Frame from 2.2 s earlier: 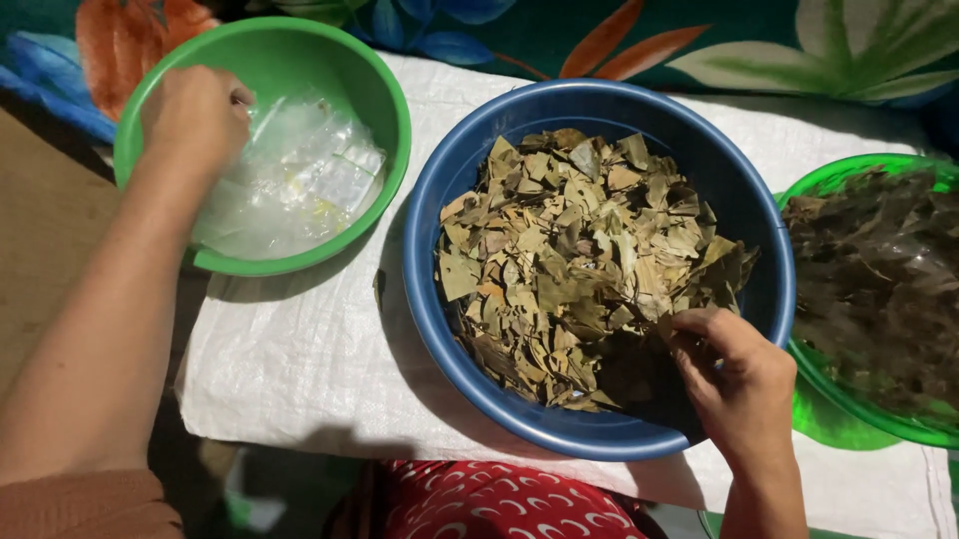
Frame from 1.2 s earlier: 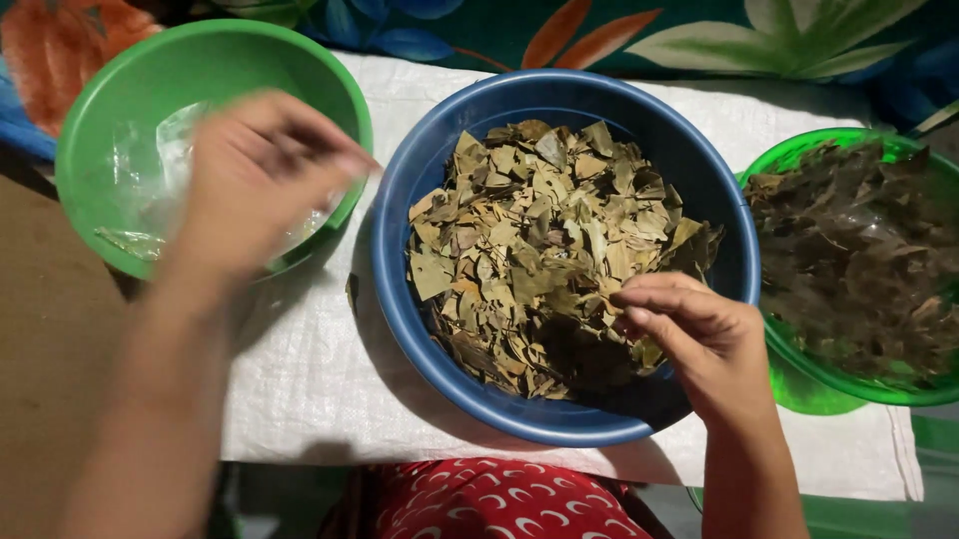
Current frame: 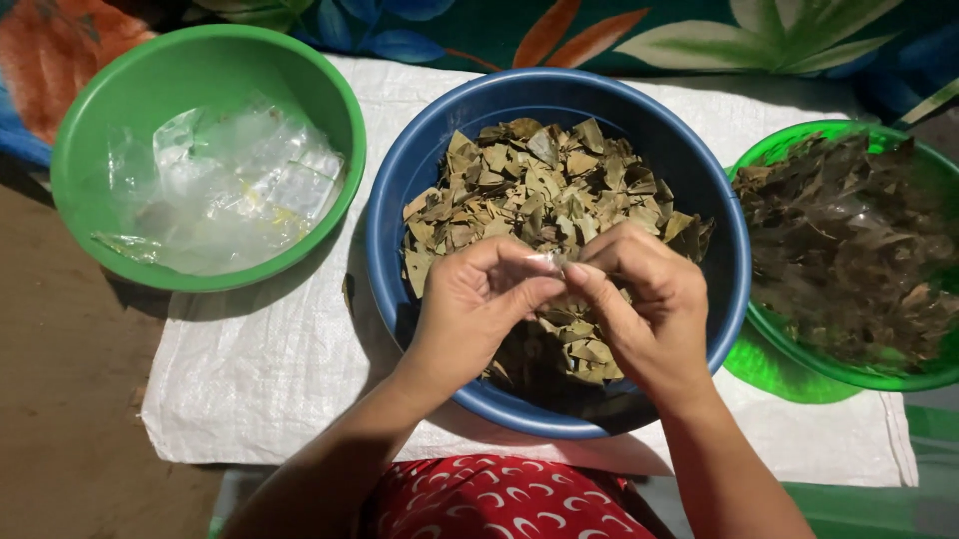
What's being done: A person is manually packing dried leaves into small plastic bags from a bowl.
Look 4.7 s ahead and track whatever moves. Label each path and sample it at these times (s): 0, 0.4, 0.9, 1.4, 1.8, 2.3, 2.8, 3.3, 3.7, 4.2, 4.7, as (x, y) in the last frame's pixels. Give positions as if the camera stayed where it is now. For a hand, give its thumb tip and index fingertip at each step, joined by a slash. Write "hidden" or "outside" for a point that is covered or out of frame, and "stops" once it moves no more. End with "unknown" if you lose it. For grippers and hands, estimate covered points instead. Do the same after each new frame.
small clear plastic bag: (551, 269) (550, 255) (560, 265) (556, 272) (546, 299) (544, 269) (540, 247) (536, 252) (539, 255) (549, 298) (549, 272)
pinch of dried leaf pieces: (572, 266) (619, 237) (633, 246) (595, 275) (564, 293) (627, 248) (600, 218) (599, 228) (578, 243) (562, 277) (582, 249)
left hand: (556, 292)/(554, 273) (523, 252)/(537, 258) (536, 272)/(542, 262) (547, 288)/(553, 272) (540, 295)/(551, 283) (514, 253)/(519, 268) (506, 234)/(534, 256) (512, 246)/(535, 264) (524, 261)/(537, 272) (538, 286)/(548, 278) (522, 289)/(530, 213)
right hand: (568, 272)/(577, 291) (641, 254)/(634, 233) (642, 252)/(659, 234) (601, 295)/(599, 277) (582, 315)/(562, 293) (639, 260)/(638, 225) (625, 227)/(631, 206) (611, 240)/(622, 218) (585, 254)/(584, 231) (570, 287)/(566, 280) (591, 265)/(596, 244)

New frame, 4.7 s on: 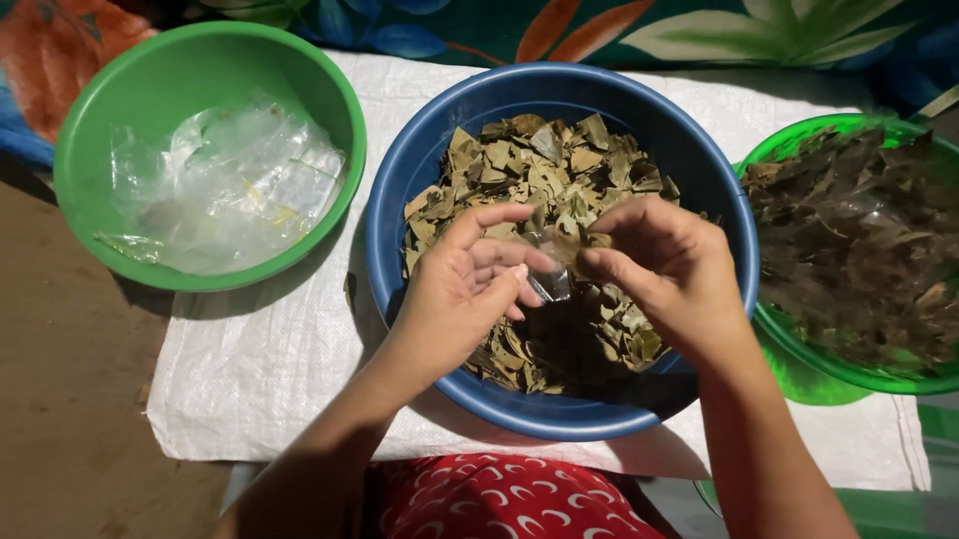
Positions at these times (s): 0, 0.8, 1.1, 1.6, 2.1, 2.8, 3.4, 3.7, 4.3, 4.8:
small clear plastic bag: (548, 269) (548, 263) (547, 259) (550, 273) (539, 256) (557, 272) (556, 283) (558, 285) (559, 299) (559, 297)
pinch of dried leaf pieces: (581, 246) (594, 248) (584, 256) (563, 258) (569, 313) (597, 266) (584, 262) (567, 267) (580, 287) (565, 285)
left hand: (520, 287)/(528, 210) (523, 254)/(538, 260) (526, 256)/(533, 267) (540, 272)/(553, 280) (522, 256)/(515, 253) (518, 258)/(539, 275) (533, 281)/(534, 295) (534, 285)/(535, 299) (543, 299)/(543, 282) (558, 312)/(561, 283)
right hand: (590, 262)/(595, 241) (597, 264)/(606, 213) (601, 281)/(610, 258) (575, 276)/(580, 255) (557, 333)/(550, 263) (603, 283)/(618, 236) (603, 268)/(612, 261) (583, 286)/(572, 271) (590, 302)/(607, 280) (569, 305)/(570, 284)

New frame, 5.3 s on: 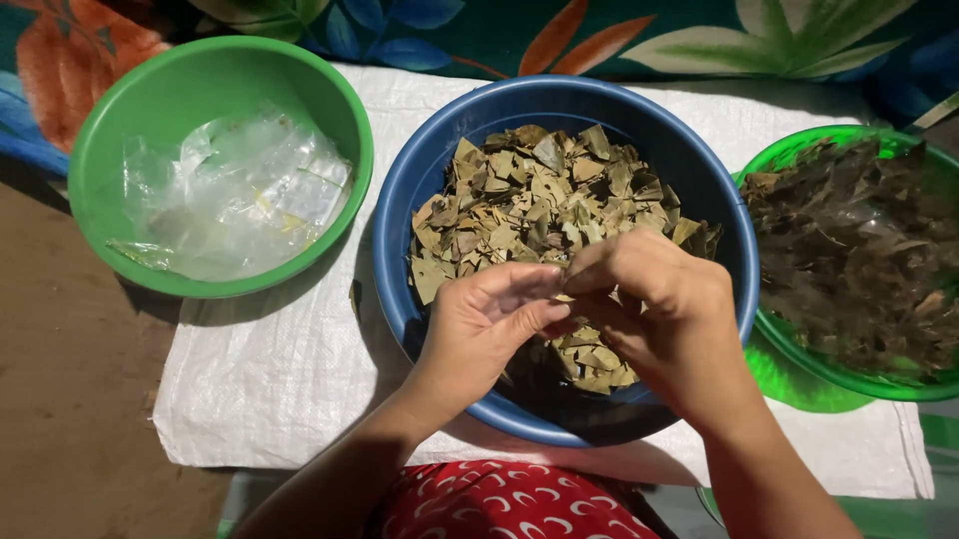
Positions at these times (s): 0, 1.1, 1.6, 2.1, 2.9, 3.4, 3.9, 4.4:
small clear plastic bag: (560, 305) (553, 300) (535, 282) (551, 291) (542, 298) (533, 306) stops
left hand: (557, 315)/(563, 276) (533, 299)/(540, 280) (539, 287)/(546, 259) (552, 322)/(556, 274) (545, 308)/(526, 261) (551, 315)/(557, 289) (556, 328)/(563, 292) (540, 305)/(540, 300)
right hand: (567, 309)/(571, 295) (599, 301)/(598, 294) (537, 327)/(526, 283) (603, 317)/(590, 309) (569, 339)/(572, 305) (577, 344)/(545, 301) (564, 340)/(522, 321) (547, 355)/(532, 336)

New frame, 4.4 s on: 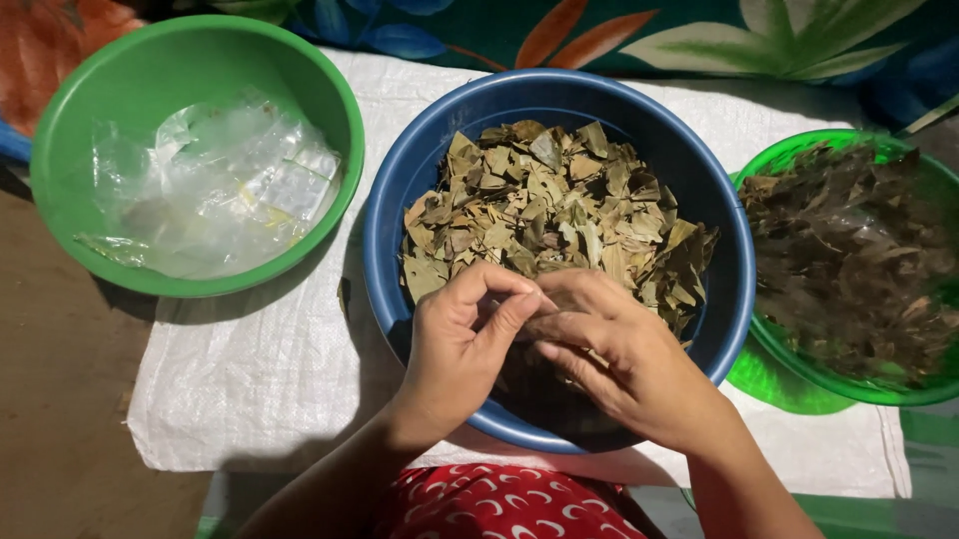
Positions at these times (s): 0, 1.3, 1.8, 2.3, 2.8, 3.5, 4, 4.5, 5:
small clear plastic bag: (536, 308) (555, 304) (558, 317) (556, 294) (550, 268) (522, 262) (504, 269) (509, 256) (511, 258)
left hand: (538, 303)/(538, 298) (530, 319)/(542, 254) (541, 343)/(547, 260) (548, 300)/(557, 267) (527, 272)/(535, 250) (497, 265)/(504, 234) (476, 266)/(493, 239) (478, 244)/(500, 223) (479, 246)/(504, 225)
right hand: (544, 355)/(528, 334) (573, 332)/(530, 312) (549, 344)/(521, 318) (562, 313)/(530, 300) (585, 297)/(594, 281) (640, 275)/(639, 244) (550, 282)/(553, 271) (605, 246)/(621, 242) (587, 232)/(601, 181)

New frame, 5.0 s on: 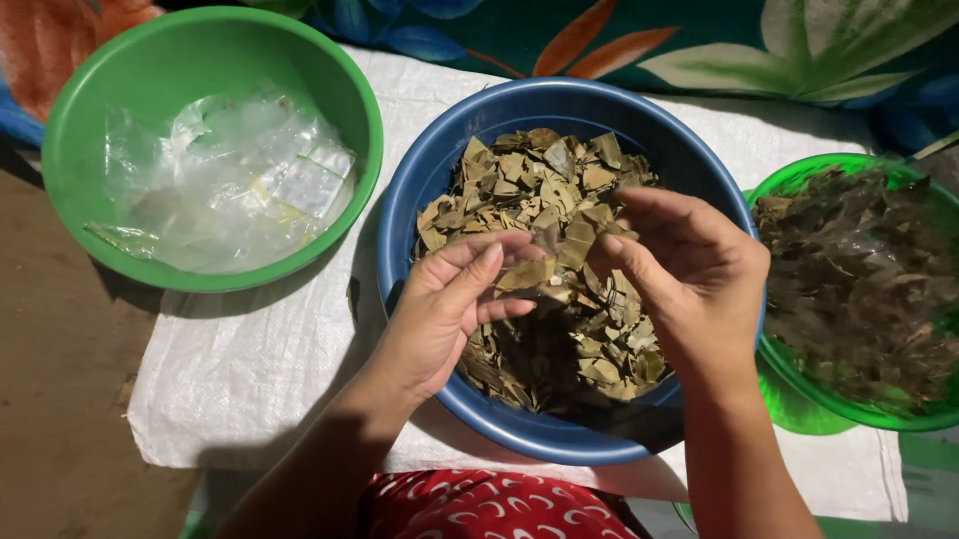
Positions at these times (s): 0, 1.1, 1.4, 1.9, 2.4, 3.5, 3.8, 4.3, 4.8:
small clear plastic bag: (530, 269) (521, 253) (519, 256) (541, 274) (541, 281) (565, 285) (559, 305) (561, 297) (574, 296)
brown dried leaf piece: (602, 252) (590, 241) (566, 243) (565, 261) (560, 271) hidden hidden hidden hidden
left hand: (499, 257)/(525, 237) (495, 251)/(504, 246) (502, 253)/(510, 256) (534, 281)/(536, 262) (551, 293)/(555, 254) (585, 331)/(571, 237) (600, 348)/(583, 227) (560, 324)/(567, 230) (551, 313)/(549, 273)
right hand: (608, 248)/(625, 198) (595, 257)/(649, 155) (585, 260)/(632, 154) (576, 279)/(576, 265) (568, 286)/(579, 281) (583, 304)/(607, 310) (556, 302)/(603, 309) (549, 297)/(591, 303) (581, 308)/(583, 304)

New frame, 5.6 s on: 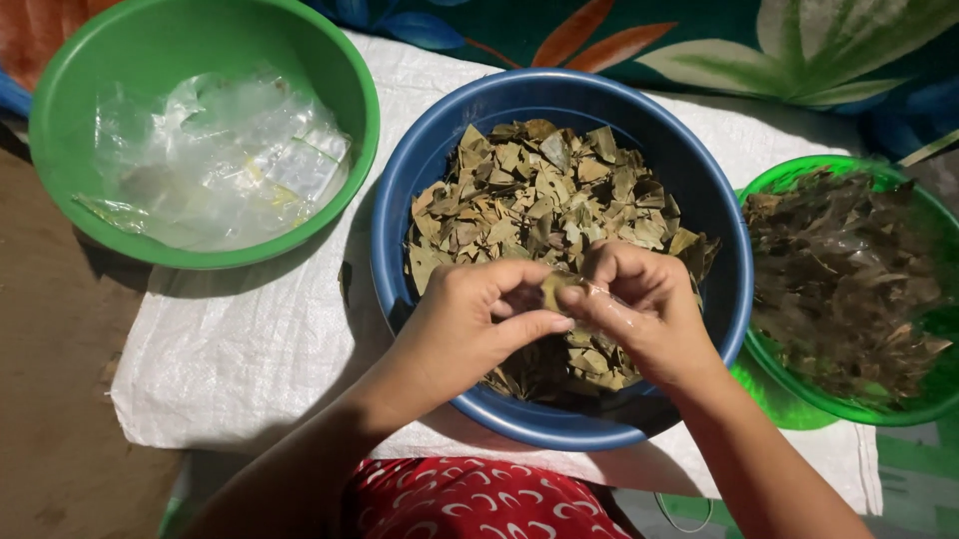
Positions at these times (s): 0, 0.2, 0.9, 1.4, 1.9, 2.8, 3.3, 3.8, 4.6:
small clear plastic bag: (572, 296) (557, 295) (503, 249) (524, 255) (533, 256) (510, 225) (513, 229) (517, 238) (543, 254)
small dried leaf pieces: hidden hidden hidden (590, 246) (588, 242) (578, 192) (550, 191) (541, 220) (565, 245)
left hand: (559, 322)/(568, 289) (558, 304)/(569, 284) (502, 244)/(509, 215) (505, 239)/(506, 233) (517, 264)/(518, 251) (491, 221)/(511, 232) (496, 227)/(517, 233) (506, 239)/(524, 236) (532, 267)/(541, 238)
right hand: (571, 298)/(601, 313) (558, 290)/(595, 309) (533, 296)/(534, 294) (597, 249)/(608, 237) (598, 225)/(602, 225) (582, 205)/(608, 191) (563, 199)/(575, 191) (556, 228)/(557, 214) (584, 250)/(582, 234)

